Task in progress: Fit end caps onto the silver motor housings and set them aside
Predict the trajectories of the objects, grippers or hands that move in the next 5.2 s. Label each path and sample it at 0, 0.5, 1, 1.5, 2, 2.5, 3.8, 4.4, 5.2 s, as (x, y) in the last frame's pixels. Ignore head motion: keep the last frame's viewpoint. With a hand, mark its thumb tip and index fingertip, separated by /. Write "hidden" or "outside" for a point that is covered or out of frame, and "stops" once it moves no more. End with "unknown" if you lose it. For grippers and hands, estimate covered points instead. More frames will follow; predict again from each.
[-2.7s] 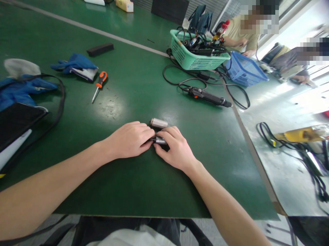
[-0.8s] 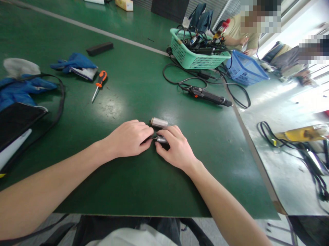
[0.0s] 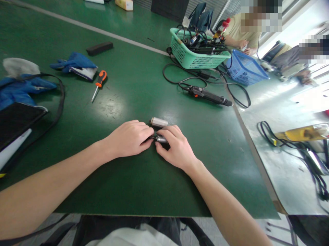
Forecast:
shiny silver motor housing: (161, 139) (170, 135) (228, 126) (229, 127) stops
matte silver motor housing: (159, 122) (159, 122) (159, 122) (159, 122) (161, 130) (164, 138) (162, 138) stops
left hand: (151, 139)/(147, 139) (154, 142)/(146, 138) (152, 140)/(146, 139) (151, 138)/(145, 139) (147, 133)/(145, 132) (152, 139)/(151, 138) stops
right hand: (158, 142)/(155, 136) (174, 139)/(165, 134) (227, 128)/(221, 125) (209, 118)/(211, 112) (158, 135)/(157, 129) (162, 141)/(158, 133) (158, 142)/(155, 135) stops

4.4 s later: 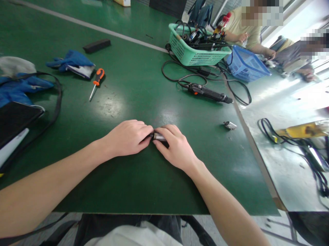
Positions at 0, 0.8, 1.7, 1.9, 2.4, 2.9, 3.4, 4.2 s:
matte silver motor housing: (160, 137) (160, 137) (160, 136) (159, 136) (159, 137) (158, 138) (187, 108) (211, 117)
right hand: (156, 140)/(153, 133) (156, 140)/(153, 133) (156, 141)/(153, 134) (156, 141)/(153, 134) (156, 141)/(153, 134) (160, 142)/(150, 135) (191, 110)/(183, 108) (213, 117)/(207, 113)

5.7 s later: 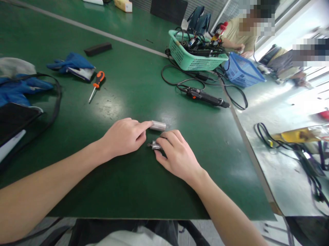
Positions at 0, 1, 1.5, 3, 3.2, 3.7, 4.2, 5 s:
left hand: (144, 131)/(152, 124) (147, 145)/(146, 144) (149, 145)/(145, 145) stops

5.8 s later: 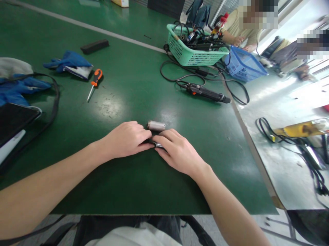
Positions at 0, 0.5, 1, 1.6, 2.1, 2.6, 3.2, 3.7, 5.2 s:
shiny silver motor housing: (159, 144) (207, 120) (222, 120) stops
matte silver motor housing: (157, 126) (157, 126) (157, 126) (157, 132) (158, 137) stops
left hand: (152, 144)/(144, 141) (152, 144)/(145, 141) (151, 141)/(146, 140) (147, 138)/(143, 137) (148, 138)/(146, 136) (148, 137)/(145, 137) (148, 137)/(146, 136) (148, 136)/(146, 136) (146, 134)/(143, 135)
right hand: (158, 147)/(151, 143) (206, 122)/(200, 118) (218, 121)/(218, 110) (157, 135)/(151, 128) (160, 140)/(151, 133) (155, 141)/(152, 134) stops

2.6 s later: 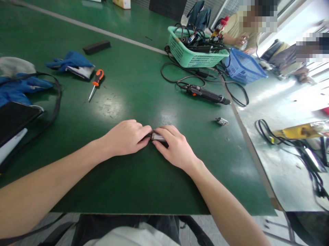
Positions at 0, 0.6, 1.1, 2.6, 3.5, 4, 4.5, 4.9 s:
right hand: (155, 141)/(152, 134) (156, 141)/(153, 134) (155, 141)/(152, 134) (157, 140)/(153, 132) (157, 140)/(152, 132) (161, 140)/(152, 136) (203, 108)/(195, 103) (221, 115)/(216, 110)

